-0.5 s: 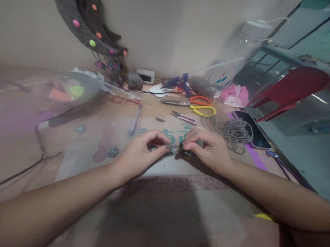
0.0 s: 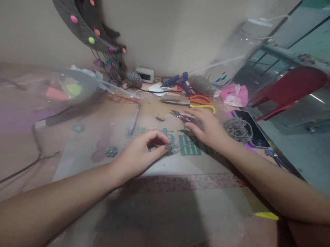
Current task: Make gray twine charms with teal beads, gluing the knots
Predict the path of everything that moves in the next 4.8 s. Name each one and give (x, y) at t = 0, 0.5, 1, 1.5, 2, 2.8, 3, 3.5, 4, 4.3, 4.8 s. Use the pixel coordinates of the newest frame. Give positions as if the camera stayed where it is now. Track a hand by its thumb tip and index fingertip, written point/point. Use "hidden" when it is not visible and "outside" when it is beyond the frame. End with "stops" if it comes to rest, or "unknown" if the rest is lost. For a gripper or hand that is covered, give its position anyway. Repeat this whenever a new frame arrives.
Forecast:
pink thread snips: (183, 116) (189, 111) (183, 132) (179, 140) (178, 141) (188, 128) (185, 134) (186, 137) (183, 142) stops
right hand: (185, 123)/(183, 112) (194, 116)/(189, 113) (189, 135)/(174, 125) (186, 140)/(172, 133) (182, 142)/(171, 137) (191, 133)/(177, 126) (189, 138)/(176, 131) (193, 139)/(178, 129) (187, 145)/(176, 135) stops

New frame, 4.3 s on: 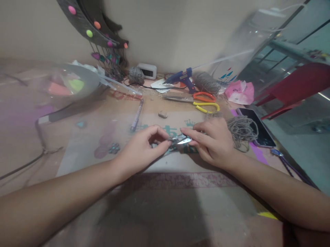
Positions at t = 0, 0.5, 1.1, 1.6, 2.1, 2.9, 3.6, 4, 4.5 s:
pink thread snips: (185, 139) (186, 139) (186, 136) (186, 137) (185, 137) (184, 136) (195, 114) (181, 121) (181, 121)
right hand: (189, 142)/(179, 132) (190, 141)/(181, 131) (191, 139)/(184, 129) (190, 139)/(182, 129) (190, 139)/(182, 129) (189, 138)/(181, 129) (198, 119)/(189, 111) (186, 135)/(176, 125) (185, 134)/(184, 134)

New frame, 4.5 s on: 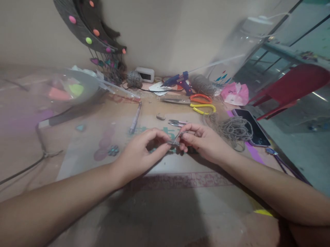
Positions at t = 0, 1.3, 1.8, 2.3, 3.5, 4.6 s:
gray twine charm with teal beads: (174, 142) (193, 141) (231, 150) (293, 126) (184, 145) (175, 144)
left hand: (168, 145)/(168, 143) (165, 131)/(169, 133) (159, 126)/(155, 135) (158, 125)/(159, 138) (176, 153)/(181, 144) (171, 144)/(167, 142)
right hand: (182, 135)/(181, 136) (193, 133)/(198, 138) (254, 133)/(244, 135) (315, 112)/(259, 126) (187, 131)/(191, 135) (189, 125)/(190, 124)

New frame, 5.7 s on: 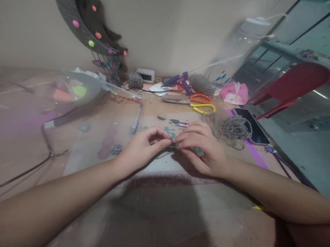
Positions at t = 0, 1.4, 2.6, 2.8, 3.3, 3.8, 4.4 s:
gray twine charm with teal beads: (173, 144) (177, 142) (174, 148) (174, 150) (180, 157) (189, 152) (164, 143)
left hand: (172, 142)/(168, 141) (173, 146)/(171, 145) (168, 142)/(167, 144) (169, 143)/(167, 145) (171, 149)/(172, 151) (179, 147)/(177, 147) (167, 136)/(162, 137)
right hand: (183, 150)/(179, 151) (182, 130)/(181, 129) (200, 121)/(197, 127) (242, 100)/(226, 114) (216, 125)/(218, 129) (224, 129)/(216, 130) (192, 153)/(158, 138)

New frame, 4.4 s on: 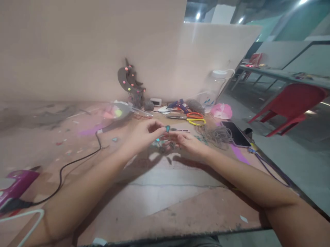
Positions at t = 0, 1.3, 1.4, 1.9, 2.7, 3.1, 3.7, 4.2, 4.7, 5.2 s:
gray twine charm with teal beads: (165, 134) (172, 142) (172, 143) (172, 145) (171, 144) (171, 143) (171, 142) (171, 143) (171, 144) (163, 146)
left hand: (166, 128)/(164, 131) (169, 144)/(169, 143) (169, 144)/(170, 144) (169, 144)/(169, 147) (170, 145)/(169, 141) (168, 145)/(169, 145) (170, 145)/(170, 148) stops
right hand: (177, 135)/(162, 134) (172, 145)/(170, 147) (172, 145)/(170, 147) (170, 147)/(169, 151) (172, 146)/(169, 148) (172, 143)/(173, 145) (172, 144)/(169, 140) (172, 145)/(171, 143) (171, 145)/(171, 141) (170, 140)/(172, 142)

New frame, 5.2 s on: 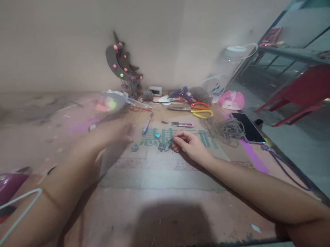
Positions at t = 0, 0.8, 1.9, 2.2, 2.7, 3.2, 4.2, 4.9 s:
gray twine charm with teal beads: (163, 145) (173, 135) (177, 147) (178, 140) (177, 143) stops
translucent sheet with teal Chinese characters: (165, 154) (170, 150) (175, 156) (177, 158) stops
right hand: (172, 139)/(174, 140) (177, 131)/(179, 133) (186, 140)/(188, 141) (179, 139)/(179, 137) (182, 139)/(176, 149) (178, 145)/(174, 137) (181, 140)/(184, 139) (178, 146)/(177, 148)

